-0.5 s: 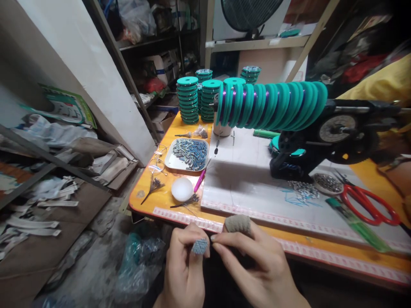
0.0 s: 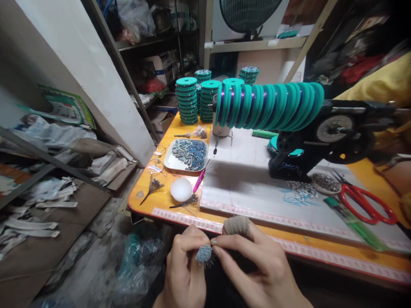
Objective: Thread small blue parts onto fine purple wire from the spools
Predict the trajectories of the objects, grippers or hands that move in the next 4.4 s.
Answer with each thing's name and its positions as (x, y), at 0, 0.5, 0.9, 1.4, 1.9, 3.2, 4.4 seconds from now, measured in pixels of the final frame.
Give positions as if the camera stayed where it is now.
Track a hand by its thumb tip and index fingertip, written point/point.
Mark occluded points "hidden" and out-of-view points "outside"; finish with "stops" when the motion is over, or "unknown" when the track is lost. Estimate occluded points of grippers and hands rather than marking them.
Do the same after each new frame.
light blue bunch of small parts: (204, 254) (203, 253) (203, 254) (205, 254) (206, 255) (179, 218) (178, 233)
dark bead bunch with thin stem: (189, 200) (189, 200) (189, 200) (189, 200) (189, 200) (193, 204) (193, 228)
fine purple wire: (211, 243) (211, 244) (210, 244) (212, 243) (213, 244) (215, 244) (216, 232)
left hand: (201, 250)/(208, 247) (201, 252)/(206, 250) (200, 252)/(205, 250) (202, 254)/(207, 250) (206, 255)/(212, 254) (188, 213)/(186, 212) (198, 232)/(199, 238)
right hand: (223, 246)/(214, 249) (222, 247)/(212, 249) (223, 248)/(212, 251) (224, 245)/(216, 250) (221, 244)/(214, 247) (224, 244)/(218, 247) (223, 235)/(216, 234)

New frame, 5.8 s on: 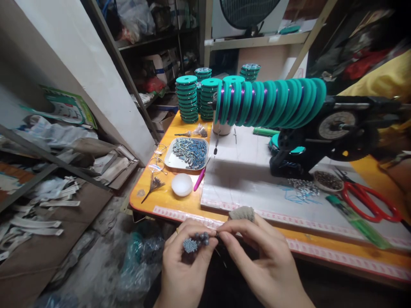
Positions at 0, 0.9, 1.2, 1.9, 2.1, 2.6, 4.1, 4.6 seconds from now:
light blue bunch of small parts: (190, 246) (191, 263) (190, 263) (191, 265) (192, 265) (189, 261) hidden hidden
dark bead bunch with thin stem: (203, 239) (203, 253) (202, 253) (203, 255) (203, 255) (200, 252) (164, 195) (164, 195)
fine purple wire: (216, 233) (217, 241) (216, 241) (217, 243) (217, 243) (217, 239) (213, 241) (215, 237)
left hand: (211, 236)/(214, 239) (212, 245)/(215, 244) (211, 246)/(215, 244) (211, 245)/(215, 246) (212, 248)/(217, 248) (209, 242)/(214, 246) (161, 171)/(165, 167) (176, 159)/(176, 157)
right hand: (225, 233)/(219, 236) (224, 240)/(216, 246) (225, 241)/(217, 249) (225, 243)/(217, 252) (225, 243)/(217, 250) (223, 240)/(217, 237) (223, 243)/(219, 252) (229, 239)/(221, 245)

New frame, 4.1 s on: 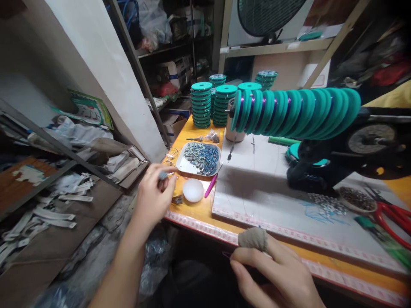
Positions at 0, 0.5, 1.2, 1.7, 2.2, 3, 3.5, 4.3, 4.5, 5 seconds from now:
light blue bunch of small parts: hidden hidden (186, 228) (190, 232) (192, 233) (189, 235) (196, 233) stops
fine purple wire: (226, 254) (229, 250) (229, 251) (229, 263) (230, 263) (230, 249) (228, 250) hidden hidden hidden
small blue and silver tube part: hidden hidden (213, 239) (221, 246) (223, 248) (223, 248) (223, 247) (223, 245) (224, 246) (225, 248)
left hand: (174, 175)/(178, 171) (188, 163)/(188, 162) (215, 239)/(212, 230) (226, 247)/(220, 237) (230, 249)/(224, 239) (224, 251)/(219, 245) (223, 246)/(221, 247) (225, 245)/(219, 243) (226, 245)/(221, 244) (226, 244)/(223, 245)
right hand: (237, 258)/(233, 267) (244, 255)/(236, 260) (240, 260)/(232, 265) (238, 261)/(235, 277) (241, 262)/(240, 281) (241, 251)/(231, 246) stops

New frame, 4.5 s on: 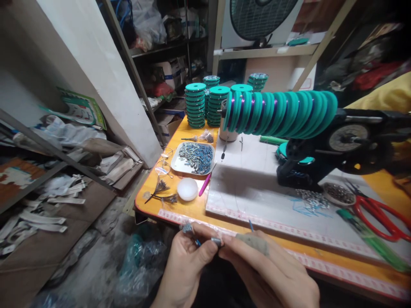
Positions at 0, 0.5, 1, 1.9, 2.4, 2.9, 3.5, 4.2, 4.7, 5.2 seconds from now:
light blue bunch of small parts: (187, 228) (189, 228) (186, 232) (176, 294) (151, 182) (147, 209) (187, 240) stops
fan-shaped gray bead bunch: (161, 186) (161, 186) (161, 186) (161, 186) (161, 183) (167, 207) (209, 237) (193, 250) stops
fine purple wire: hidden hidden hidden hidden (207, 260) (207, 251) (220, 240) (223, 245) (222, 246) (219, 249)
small blue and silver tube part: (216, 241) (217, 243) (221, 245) (213, 222) (229, 224) (229, 219) (225, 219) (228, 222) (233, 221) (225, 224)
left hand: (218, 239)/(214, 239) (218, 239)/(216, 240) (214, 240)/(212, 243) (205, 267)/(205, 280) (160, 185)/(157, 189) (175, 207)/(169, 201) (212, 236)/(205, 245) (220, 242)/(215, 247) (216, 242)/(211, 247) (217, 245)/(215, 252)
right hand: (233, 251)/(223, 239) (234, 251)/(223, 239) (231, 252)/(222, 241) (212, 272)/(204, 274) (217, 261)/(211, 263) (219, 251)/(212, 249) (228, 245)/(222, 242) (230, 244)/(226, 245) (231, 246)/(227, 247) (222, 249)/(215, 240)

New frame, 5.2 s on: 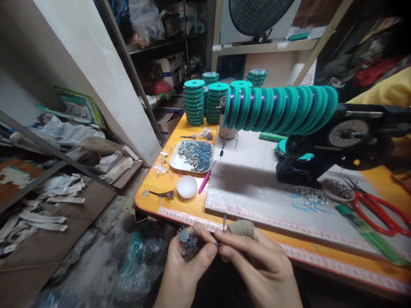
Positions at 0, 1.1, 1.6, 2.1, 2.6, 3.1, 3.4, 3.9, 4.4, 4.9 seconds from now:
light blue bunch of small parts: (184, 236) (186, 236) (185, 238) (177, 231) (146, 193) (142, 199) (197, 229) (210, 236) (203, 234) (212, 239)
fan-shaped gray bead bunch: (189, 246) (190, 245) (189, 247) (185, 240) (151, 189) (166, 176) stops
fine purple wire: (218, 246) (220, 246) (219, 247) (211, 251) (211, 252) (210, 239) (211, 232) (218, 235) (226, 236) (226, 238)
small blue and silver tube part: (225, 221) (229, 222) (230, 223) (241, 218) hidden hidden hidden hidden hidden hidden
left hand: (216, 242)/(214, 249) (216, 239)/(214, 246) (217, 243)/(216, 248) (202, 241)/(199, 241) (157, 194)/(154, 191) (152, 200)/(154, 194) (203, 228)/(208, 239) (218, 237)/(220, 240) (215, 234)/(212, 248) (224, 238)/(215, 253)
right hand: (222, 245)/(215, 236) (224, 245)/(227, 240) (222, 249)/(225, 243) (220, 252)/(213, 256) (220, 256)/(213, 259) (220, 243)/(212, 245) (221, 235)/(213, 236) (223, 237)/(216, 237) (235, 235)/(230, 233) (233, 235)/(229, 235)

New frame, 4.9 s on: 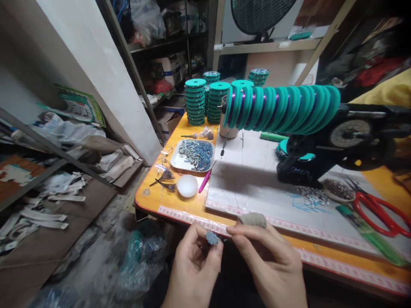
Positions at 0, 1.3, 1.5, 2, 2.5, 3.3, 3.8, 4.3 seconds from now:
light blue bunch of small parts: (212, 238) (198, 244) (200, 246) (179, 258) (169, 247) (185, 253) (178, 254) (171, 254)
fine purple wire: (226, 237) (224, 247) (216, 257) (214, 264) (216, 248) (218, 241) (227, 227) (222, 204)
small blue and silver tube part: hidden hidden (253, 226) (255, 225) hidden hidden (231, 216) (221, 184)
left hand: (225, 237)/(215, 251) (219, 240)/(217, 246) (216, 241)/(210, 236) (196, 232)/(181, 231) (190, 236)/(205, 245) (210, 264)/(217, 285) unknown
right hand: (233, 234)/(229, 234) (228, 255)/(220, 235) (223, 258)/(226, 278) (225, 257)/(228, 280) (230, 248)/(219, 250) (227, 252)/(217, 255) (227, 247)/(228, 258) (237, 218)/(223, 216)

